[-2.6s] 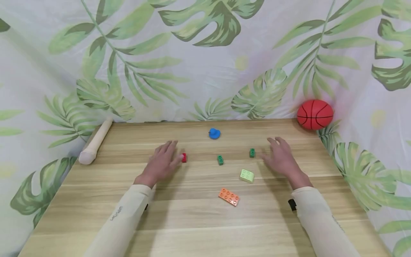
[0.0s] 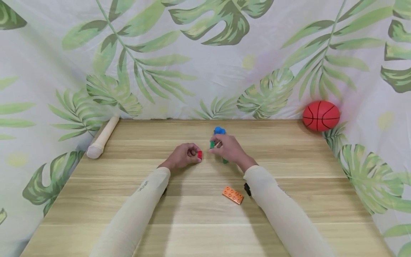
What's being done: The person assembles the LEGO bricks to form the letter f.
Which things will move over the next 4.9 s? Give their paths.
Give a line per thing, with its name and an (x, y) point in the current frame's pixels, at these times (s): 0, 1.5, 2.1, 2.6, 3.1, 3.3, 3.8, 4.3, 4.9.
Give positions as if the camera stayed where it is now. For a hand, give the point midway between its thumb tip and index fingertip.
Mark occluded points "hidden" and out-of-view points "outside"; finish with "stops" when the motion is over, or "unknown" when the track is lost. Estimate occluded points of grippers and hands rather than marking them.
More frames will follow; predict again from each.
small dark green LEGO brick: (213, 145) (199, 152) stops
right hand: (202, 145) (190, 154) (191, 156) (190, 154) (190, 154) (191, 155) (203, 157) (217, 192) (218, 194)

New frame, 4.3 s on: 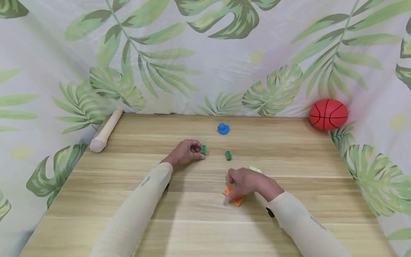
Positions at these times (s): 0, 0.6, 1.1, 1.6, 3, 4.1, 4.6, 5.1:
flat orange LEGO plate: (233, 196) (229, 190) (229, 191) (226, 186) (204, 146) stops
right hand: (220, 189) (221, 191) (220, 191) (218, 186) (194, 148) (196, 148) (196, 148) (205, 149)

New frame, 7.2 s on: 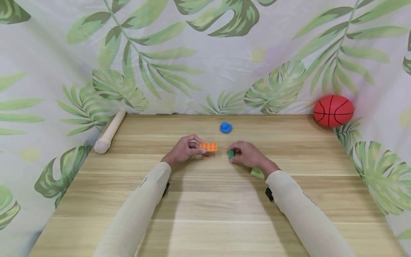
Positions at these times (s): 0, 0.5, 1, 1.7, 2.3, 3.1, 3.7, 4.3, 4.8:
small dark green LEGO brick: (231, 153) (216, 140) (206, 143) stops
light green LEGO brick: (257, 173) (257, 173) (257, 173) (257, 173) (257, 173) (257, 173) (258, 171) (258, 169) (251, 162)
right hand: (221, 155) (207, 142) (196, 144) (197, 146) (197, 147) (214, 148) (244, 166) (245, 168) (238, 162)

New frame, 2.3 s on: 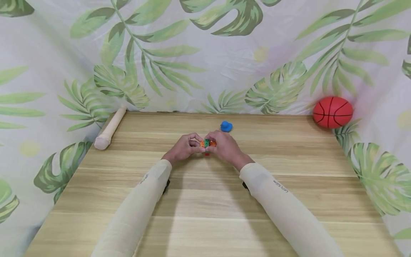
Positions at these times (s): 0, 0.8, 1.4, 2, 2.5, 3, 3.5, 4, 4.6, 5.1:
light green LEGO brick: (257, 172) (257, 172) (257, 170) (258, 168) (251, 161) (225, 140) (214, 140) (213, 141) stops
right hand: (198, 145) (215, 147) (244, 165) (245, 167) (238, 161) (213, 140) (201, 139) (199, 141) stops

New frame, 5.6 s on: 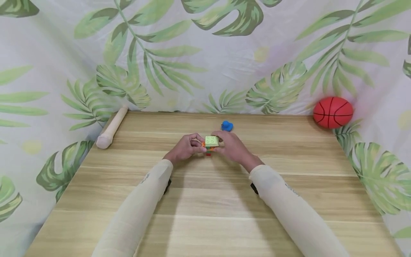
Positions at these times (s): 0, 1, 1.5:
right hand: (205, 143) (214, 152) (214, 150)

